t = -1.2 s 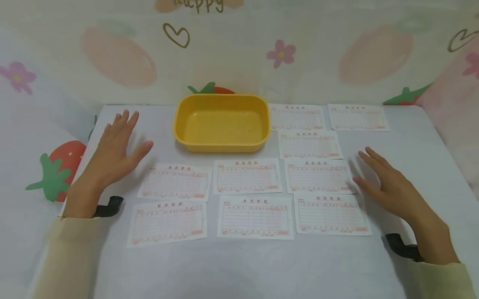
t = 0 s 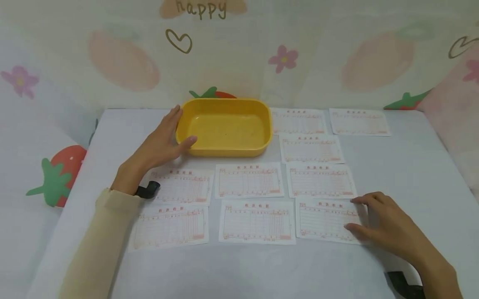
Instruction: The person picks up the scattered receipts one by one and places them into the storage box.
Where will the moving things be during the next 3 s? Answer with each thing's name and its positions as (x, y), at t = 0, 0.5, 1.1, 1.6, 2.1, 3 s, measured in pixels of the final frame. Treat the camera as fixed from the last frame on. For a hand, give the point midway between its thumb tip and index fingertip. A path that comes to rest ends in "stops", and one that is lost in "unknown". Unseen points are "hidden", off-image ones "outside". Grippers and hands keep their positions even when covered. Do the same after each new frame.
white receipt with red print: (334, 220) (334, 220) (333, 220) (335, 205) (331, 171) (282, 133)
right hand: (339, 210) (340, 212) (346, 209) (353, 194) (349, 174) (303, 132)

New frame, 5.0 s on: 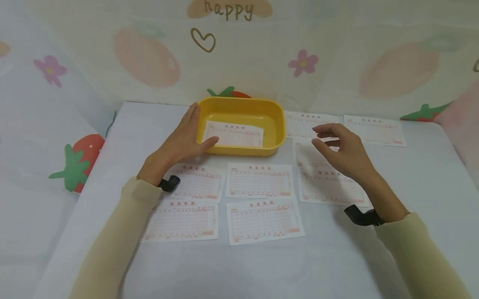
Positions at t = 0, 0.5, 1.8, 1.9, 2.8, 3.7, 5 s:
white receipt with red print: (332, 187) (332, 187) (332, 187) (333, 186) (335, 190) (335, 183) (287, 131)
right hand: (305, 137) (326, 159) (337, 179) (338, 179) (340, 180) (343, 174) (306, 125)

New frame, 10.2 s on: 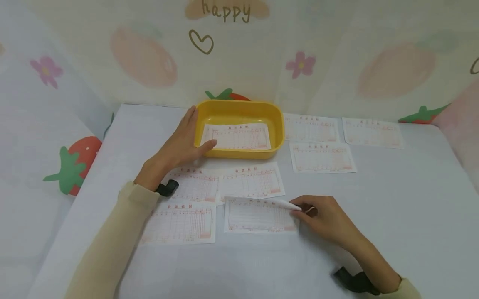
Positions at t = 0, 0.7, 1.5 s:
white receipt with red print: (262, 215) (270, 193) (269, 141)
right hand: (284, 206) (293, 186) (291, 138)

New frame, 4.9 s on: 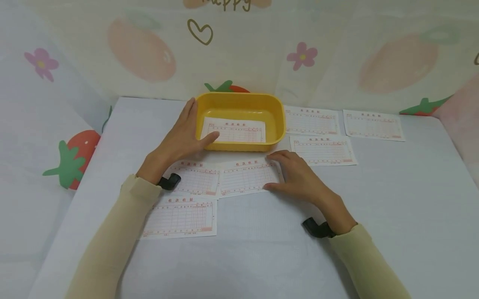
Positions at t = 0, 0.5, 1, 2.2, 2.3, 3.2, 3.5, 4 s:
white receipt with red print: (249, 177) (250, 176) (251, 175) (255, 171) (256, 170) (259, 169) (259, 169) (268, 147)
right hand: (261, 171) (262, 171) (265, 170) (270, 166) (271, 166) (279, 162) (280, 162) (290, 148)

